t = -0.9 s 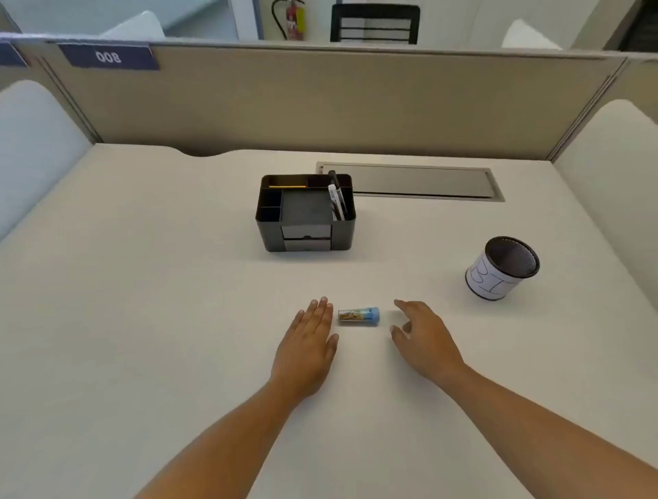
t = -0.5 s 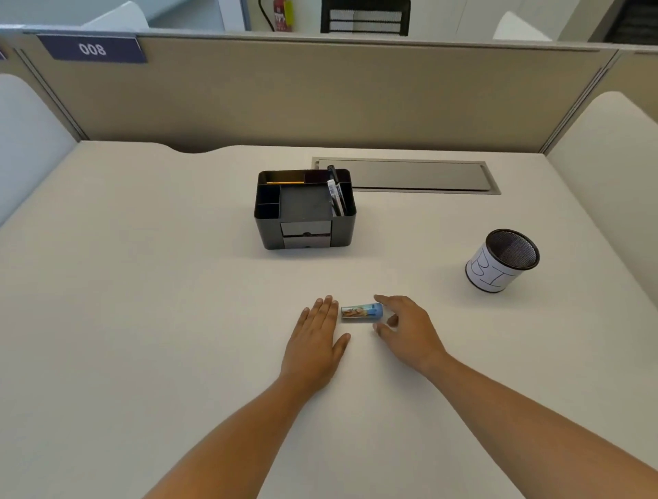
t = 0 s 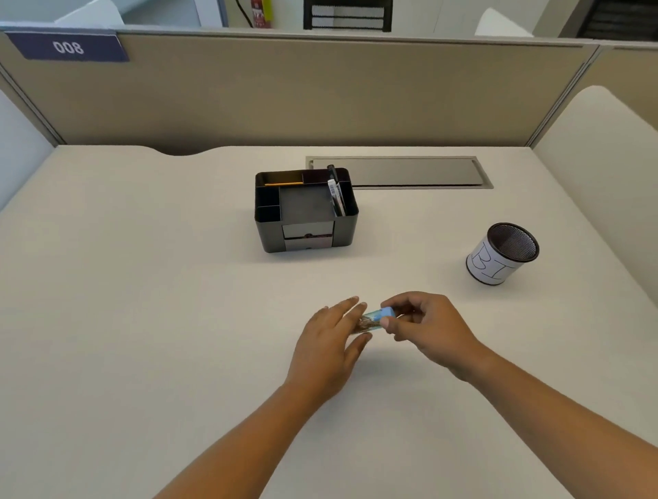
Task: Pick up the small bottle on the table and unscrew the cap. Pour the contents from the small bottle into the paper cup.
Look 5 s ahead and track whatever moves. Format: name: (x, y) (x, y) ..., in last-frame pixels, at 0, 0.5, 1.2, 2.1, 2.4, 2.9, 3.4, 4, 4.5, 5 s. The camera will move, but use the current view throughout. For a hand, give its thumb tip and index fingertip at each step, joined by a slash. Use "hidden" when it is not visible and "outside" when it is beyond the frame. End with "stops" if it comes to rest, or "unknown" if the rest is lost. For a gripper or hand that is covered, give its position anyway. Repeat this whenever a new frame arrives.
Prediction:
small clear bottle: (370, 321) (414, 294) (460, 284) (462, 270) (480, 246) (495, 234) (505, 231) (505, 230) (508, 243) (432, 281)
blue bottle cap: (388, 314) (436, 288) (485, 272) (513, 257) (494, 308) (494, 327) (495, 325) (498, 324) (498, 317) (483, 278)
left hand: (367, 333)/(364, 301) (429, 304)/(413, 274) (473, 289)/(477, 279) (471, 274)/(462, 263) (485, 247)/(476, 236) (504, 239)/(502, 228) (509, 240)/(509, 224) (512, 239)/(513, 223) (511, 252)/(507, 235) (435, 290)/(429, 272)
right hand: (382, 321)/(381, 310) (429, 296)/(428, 285) (478, 279)/(473, 270) (513, 266)/(510, 247) (488, 313)/(491, 301) (491, 332)/(489, 321) (492, 329)/(491, 320) (495, 328)/(494, 318) (493, 325)/(496, 309) (478, 293)/(482, 267)

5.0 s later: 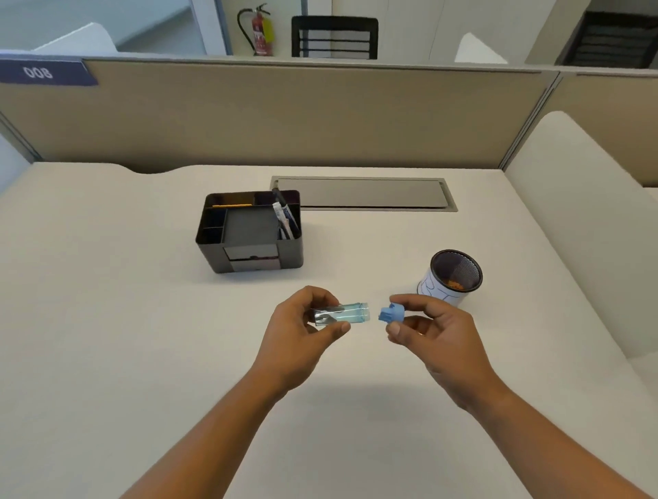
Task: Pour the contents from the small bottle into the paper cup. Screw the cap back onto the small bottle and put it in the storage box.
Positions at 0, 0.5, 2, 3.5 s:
small clear bottle: (343, 314) (299, 342) (311, 326) (245, 229)
blue bottle cap: (392, 313) (332, 336) (340, 318) (261, 229)
left hand: (346, 323)/(338, 304) (306, 352)/(295, 333) (320, 336)/(319, 313) (244, 232)/(243, 218)
right hand: (388, 328)/(389, 302) (330, 349)/(327, 323) (337, 333)/(330, 308) (344, 362)/(355, 349)

